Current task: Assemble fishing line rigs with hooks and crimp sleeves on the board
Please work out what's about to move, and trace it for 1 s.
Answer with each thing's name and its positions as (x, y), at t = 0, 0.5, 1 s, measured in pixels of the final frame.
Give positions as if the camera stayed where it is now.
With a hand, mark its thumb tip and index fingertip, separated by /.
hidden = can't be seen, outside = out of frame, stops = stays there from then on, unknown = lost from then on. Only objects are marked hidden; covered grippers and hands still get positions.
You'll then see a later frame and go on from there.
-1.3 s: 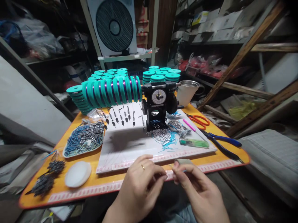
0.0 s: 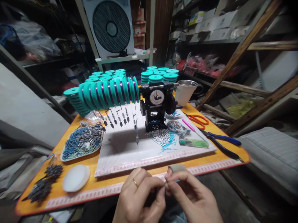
left hand: (157, 184)/(165, 189) (158, 188)/(162, 199) (157, 189)/(162, 195)

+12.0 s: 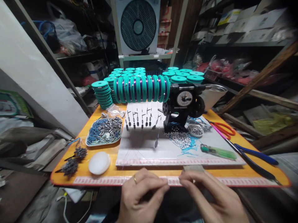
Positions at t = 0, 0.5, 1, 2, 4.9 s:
fishing line rig with grey sinker: (156, 144) (142, 140) (144, 142) (153, 144) hidden
left hand: (164, 186)/(170, 186) (147, 158)/(149, 164) (147, 158)/(148, 165) (150, 159)/(153, 162) unknown
right hand: (185, 178)/(183, 180) (179, 171)/(177, 155) (170, 178)/(165, 160) (192, 179)/(184, 162) unknown

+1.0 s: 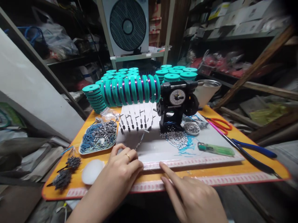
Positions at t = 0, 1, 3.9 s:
fishing line rig with grey sinker: (138, 146) (148, 147) hidden
right hand: (168, 182)/(162, 163) (190, 182)/(181, 164) unknown

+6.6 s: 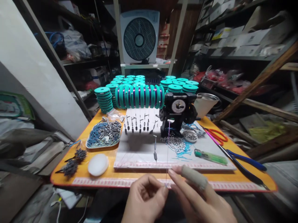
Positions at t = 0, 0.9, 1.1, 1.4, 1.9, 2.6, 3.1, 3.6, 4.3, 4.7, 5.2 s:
fishing line rig with grey sinker: (156, 155) (165, 146) (147, 156) (158, 156) (157, 154) (165, 158) (172, 161) (170, 160) (164, 144) (167, 162) (172, 164)
thin purple thread: (168, 152) (167, 140) (162, 155) (163, 154) (168, 142) (168, 154) (177, 159) (175, 160) (168, 140) (172, 150) (174, 148)
left hand: (170, 185)/(162, 196) (161, 186)/(164, 194) (159, 184)/(157, 190) (160, 186)/(158, 192) (155, 190)/(163, 191) (170, 193)/(167, 200) (187, 199)/(186, 203) (169, 199)/(178, 208) (154, 199)/(165, 197) (171, 189)/(161, 200) (160, 191)/(169, 196)
right hand: (183, 191)/(169, 176) (173, 170)/(163, 164) (167, 190)/(164, 183) (170, 195)/(162, 193) (167, 179)/(154, 181) (168, 199)/(166, 202) (215, 217)/(192, 202) outside/(190, 217) (162, 173)/(154, 179) (175, 197)/(172, 209) (170, 185)/(171, 192)

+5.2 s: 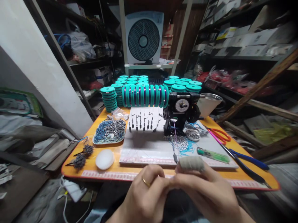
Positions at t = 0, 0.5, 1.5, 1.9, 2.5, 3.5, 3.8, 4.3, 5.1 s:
fishing line rig with grey sinker: (176, 159) (170, 156) (175, 159) (174, 147) (177, 145) (174, 147) (176, 159) (172, 158) (173, 152)
thin purple thread: (177, 144) (175, 148) (177, 146) (176, 137) (178, 137) (176, 138) (177, 146) (175, 148) (175, 141)
left hand: (165, 182)/(172, 187) (172, 182)/(166, 192) (172, 185)/(168, 196) (170, 190)/(172, 198) (168, 191)/(178, 193) (170, 190)/(173, 198) (173, 186)/(168, 198) (170, 187)/(167, 197) (159, 185)/(166, 190)
right hand: (174, 177)/(174, 183) (180, 190)/(179, 197) (172, 192)/(175, 196) (178, 173)/(171, 173) (173, 170)/(168, 175) (179, 174)/(171, 174) (175, 197)/(177, 202) (179, 190)/(173, 192) (179, 181)/(164, 170)

